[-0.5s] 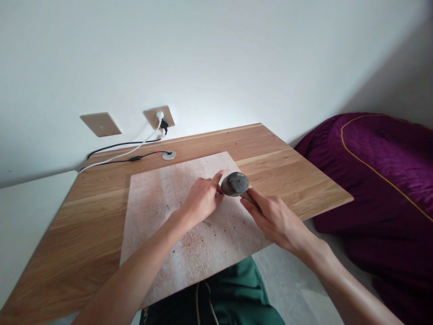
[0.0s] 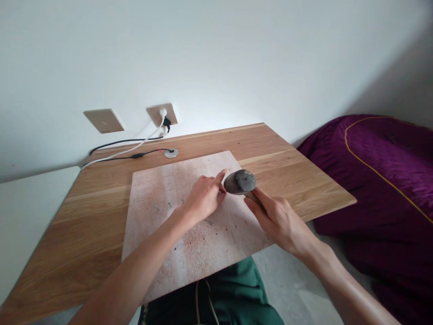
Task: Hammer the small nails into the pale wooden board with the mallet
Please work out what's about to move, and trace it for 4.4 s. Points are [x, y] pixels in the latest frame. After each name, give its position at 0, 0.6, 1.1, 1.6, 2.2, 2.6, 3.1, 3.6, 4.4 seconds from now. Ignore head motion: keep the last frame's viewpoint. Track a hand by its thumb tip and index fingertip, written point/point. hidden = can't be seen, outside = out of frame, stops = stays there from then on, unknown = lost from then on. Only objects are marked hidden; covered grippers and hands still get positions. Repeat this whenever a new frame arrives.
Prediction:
dark rubber mallet: [242, 184] [243, 186] [241, 185] [265, 189] [274, 191] [284, 190] [272, 190] [249, 182] [251, 180]
small metal nail: hidden hidden hidden hidden [245, 228] [236, 187] [231, 186] stops
left hand: [221, 191]/[229, 172] [221, 191]/[229, 171] [220, 191]/[229, 170] [221, 195]/[228, 166] [239, 230]/[239, 234] [234, 187]/[238, 188] [229, 189]/[236, 185] [228, 190]/[235, 172] [230, 189]/[236, 172]
right hand: [246, 198]/[245, 202] [248, 200]/[246, 205] [245, 199]/[244, 203] [267, 203]/[266, 208] [276, 207]/[274, 213] [287, 207]/[284, 212] [275, 206]/[272, 211] [255, 194]/[253, 199] [255, 194]/[253, 197]

